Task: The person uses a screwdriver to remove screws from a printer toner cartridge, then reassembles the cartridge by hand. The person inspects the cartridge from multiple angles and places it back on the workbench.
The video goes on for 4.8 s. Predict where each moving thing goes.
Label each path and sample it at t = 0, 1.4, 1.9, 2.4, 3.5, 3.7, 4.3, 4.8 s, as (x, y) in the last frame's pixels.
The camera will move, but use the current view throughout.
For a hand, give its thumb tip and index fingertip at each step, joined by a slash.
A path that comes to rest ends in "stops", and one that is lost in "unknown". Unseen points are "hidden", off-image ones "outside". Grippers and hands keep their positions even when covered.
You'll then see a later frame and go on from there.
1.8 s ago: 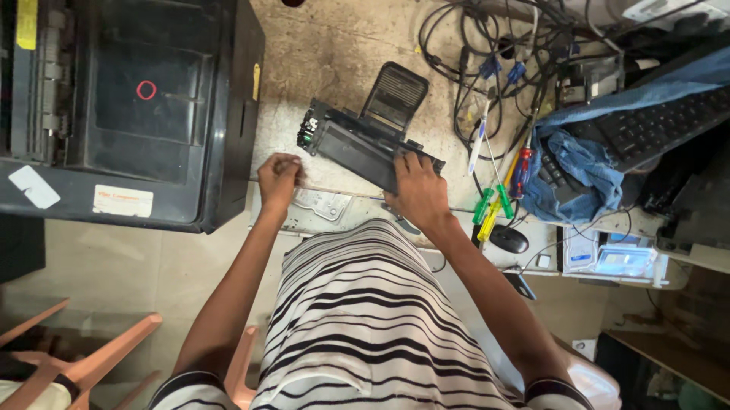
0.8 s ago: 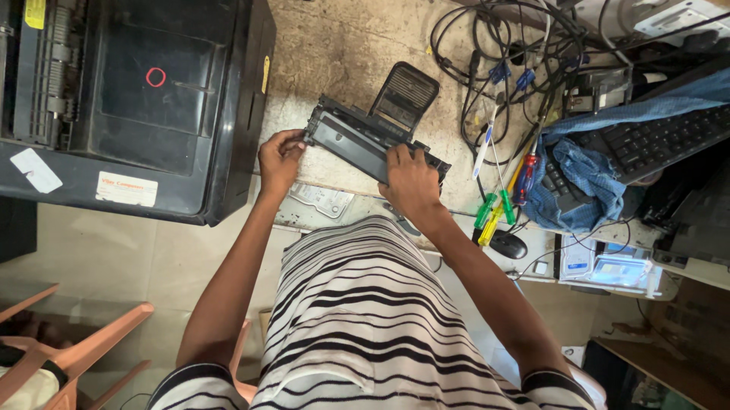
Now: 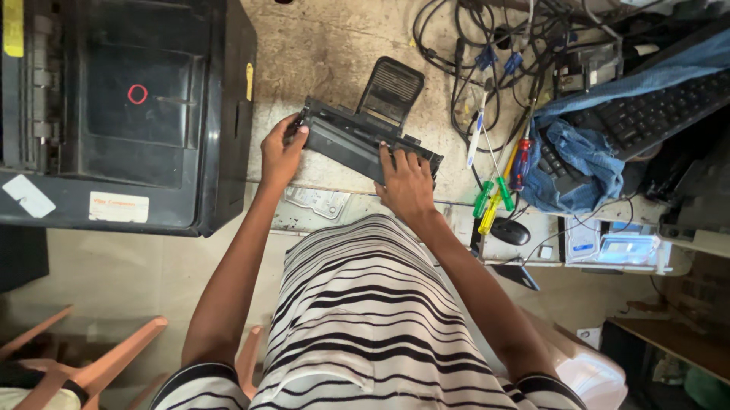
long black cartridge cover section: (365, 151) (377, 150) (371, 151) (371, 178) (370, 183) (372, 188) (366, 198) (366, 197)
left hand: (307, 123)/(301, 108) (309, 128)/(320, 121) (314, 130)/(308, 106) (311, 145)/(304, 120) (306, 179)/(294, 163) (304, 179)/(294, 165) (302, 197)/(291, 182) (304, 193)/(292, 180)
right hand: (377, 185)/(384, 144) (402, 178)/(403, 141) (400, 177)/(408, 136) (446, 176)/(439, 171) (436, 204)/(443, 197) (436, 210)/(445, 205) (431, 217)/(440, 210) (431, 216)/(440, 206)

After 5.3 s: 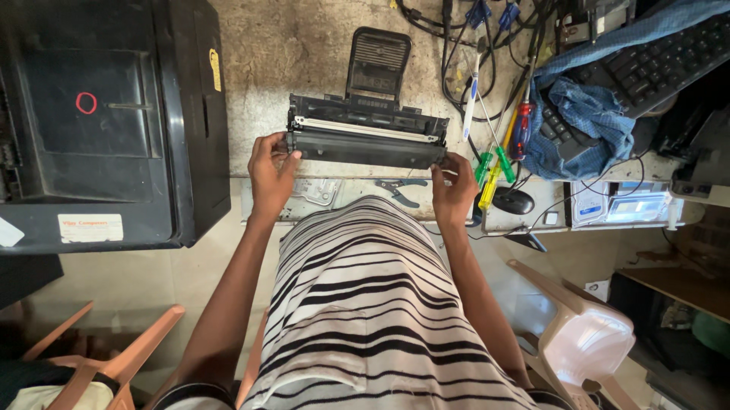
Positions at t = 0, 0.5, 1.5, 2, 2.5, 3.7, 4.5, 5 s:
black toner cartridge body with handle and green drum: (368, 121) (368, 121) (368, 121) (367, 97) (368, 94) (388, 170) (427, 106) (452, 132)
long black cartridge cover section: (366, 149) (369, 137) (373, 128) (373, 108) (372, 106) (377, 122) (450, 44) (501, 107)
left hand: (298, 152)/(285, 135) (294, 140)/(290, 118) (302, 127)/(294, 116) (296, 100)/(296, 95) (304, 83)/(302, 98) (213, 84)/(237, 52) outside/(345, 10) (380, 110)/(321, 45)
right hand: (435, 166)/(448, 153) (439, 153)/(450, 143) (446, 128)/(450, 125) (452, 97)/(453, 103) (449, 89)/(451, 105) (534, 105)/(521, 64) (580, 17)/(514, 41) (667, 69)/(587, 62)

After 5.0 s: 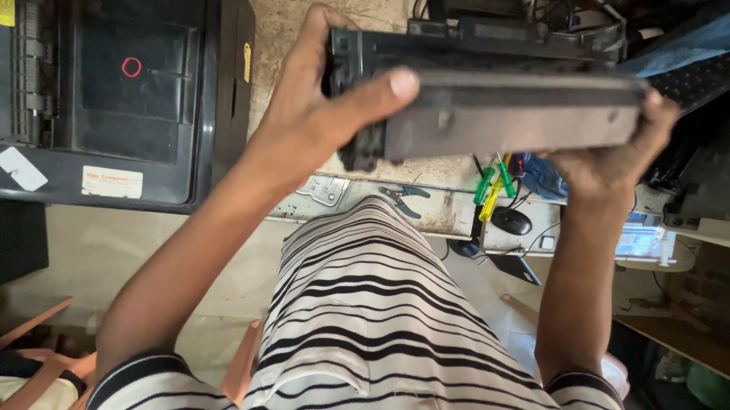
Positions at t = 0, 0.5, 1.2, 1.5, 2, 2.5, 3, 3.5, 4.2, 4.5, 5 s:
black toner cartridge body with handle and green drum: (479, 71) (511, 112) (488, 220) (482, 221) (476, 219) (488, 231) (524, 271) (511, 281) (500, 216) (493, 206) (475, 170)
long black cartridge cover section: (508, 116) (540, 177) (525, 251) (521, 243) (516, 238) (520, 272) (535, 318) (517, 328) (509, 260) (514, 244) (522, 207)
left hand: (402, 93)/(352, 40) (414, 171)/(365, 95) (471, 331)/(407, 190) (483, 328)/(422, 177) (493, 327)/(425, 178) (415, 336)/(405, 215) (367, 357)/(387, 259) (332, 316)/(360, 225) (375, 282)/(378, 192) (399, 287)/(396, 177) (474, 255)/(475, 197)
right hand: (656, 99)/(584, 91) (707, 158)/(664, 103) (599, 188)/(554, 152) (545, 195)/(506, 159) (531, 207)/(495, 164) (611, 213)/(579, 169) (662, 269)/(636, 217) (671, 280)/(650, 225) (633, 244)/(618, 190) (629, 223)/(594, 181) (604, 208)/(570, 178)

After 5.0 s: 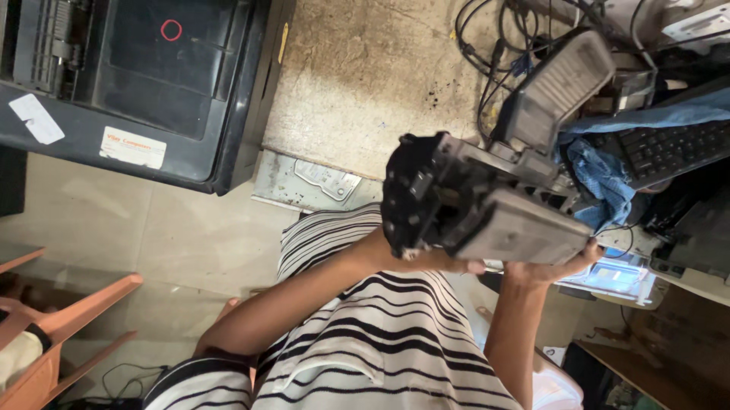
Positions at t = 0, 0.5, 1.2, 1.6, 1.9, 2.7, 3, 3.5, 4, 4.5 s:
black toner cartridge body with handle and green drum: (485, 188) (484, 172) (488, 211) (506, 216) (511, 213) (511, 213) (497, 190) (459, 182) (406, 192) (384, 129)
long black cartridge cover section: (525, 231) (490, 195) (534, 251) (555, 257) (562, 255) (557, 258) (537, 225) (444, 171) (388, 190) (353, 134)
left hand: (476, 272)/(484, 216) (435, 215)/(440, 189) (486, 296)/(500, 251) (498, 310)/(507, 270) (494, 291)/(512, 240) (495, 279)/(507, 230) (501, 282)/(510, 233) (361, 167)/(403, 127) (265, 96)/(347, 72) (243, 91)/(312, 35)
right hand: (599, 244)/(571, 210) (685, 256)/(660, 208) (522, 284)/(553, 218) (542, 290)/(566, 220) (551, 288)/(576, 215) (546, 296)/(562, 221) (526, 270)/(543, 185) (431, 206)/(436, 100) (323, 130)/(366, 83) (553, 289)/(599, 168)

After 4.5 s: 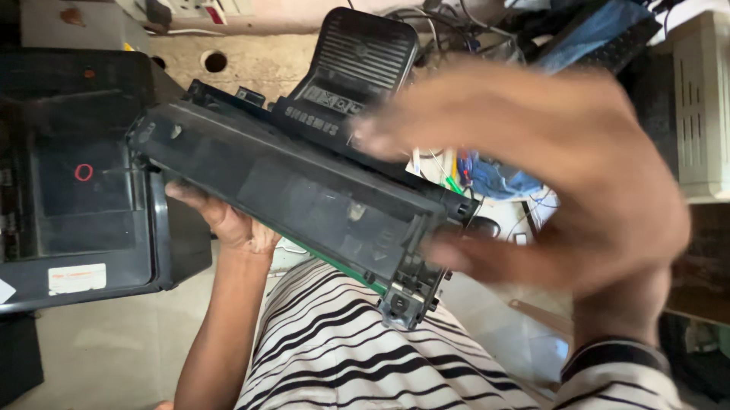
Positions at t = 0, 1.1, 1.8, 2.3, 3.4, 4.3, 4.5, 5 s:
black toner cartridge body with handle and green drum: (310, 177) (287, 163) (264, 160) (266, 141) (236, 127) (239, 126) (240, 126) (233, 123)
long black cartridge cover section: (285, 191) (259, 180) (244, 175) (240, 152) (224, 140) (228, 130) (228, 130) (221, 127)
left hand: (169, 195)/(218, 128) (139, 202)/(179, 126) (170, 214)/(218, 138) (158, 165)/(207, 86) (207, 182)/(251, 126) (202, 157)/(241, 110) stops
right hand: (418, 252)/(390, 143) (385, 334)/(431, 194) (389, 310)/(440, 189) (365, 279)/(410, 184) (399, 241)/(439, 195) (396, 229)/(441, 206) (398, 230)/(442, 206) (398, 227)/(441, 216)

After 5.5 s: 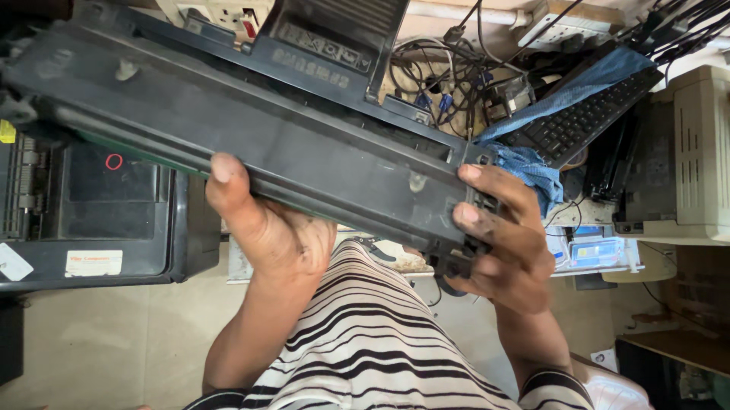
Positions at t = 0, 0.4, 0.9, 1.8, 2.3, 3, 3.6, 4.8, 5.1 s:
black toner cartridge body with handle and green drum: (265, 120) (301, 127) (340, 147) (397, 173) (392, 200) (409, 171) (416, 223) (412, 208) (414, 201)
long black cartridge cover section: (245, 139) (298, 125) (341, 135) (415, 177) (405, 210) (427, 199) (455, 223) (441, 240) (441, 229)
left hand: (219, 165)/(262, 119) (348, 160)/(317, 121) (388, 182)/(359, 141) (340, 272)/(202, 189) (344, 262)/(348, 216) (420, 241)/(420, 225) (469, 256)/(387, 184) (454, 284)/(418, 182) (465, 284)/(451, 213)
right hand: (418, 258)/(470, 253) (396, 242)/(411, 133) (392, 208)/(394, 135) (440, 212)/(461, 156) (438, 230)/(454, 182) (437, 208)/(446, 186) (444, 192)/(467, 174) (414, 246)/(424, 201) (413, 232)/(426, 193)

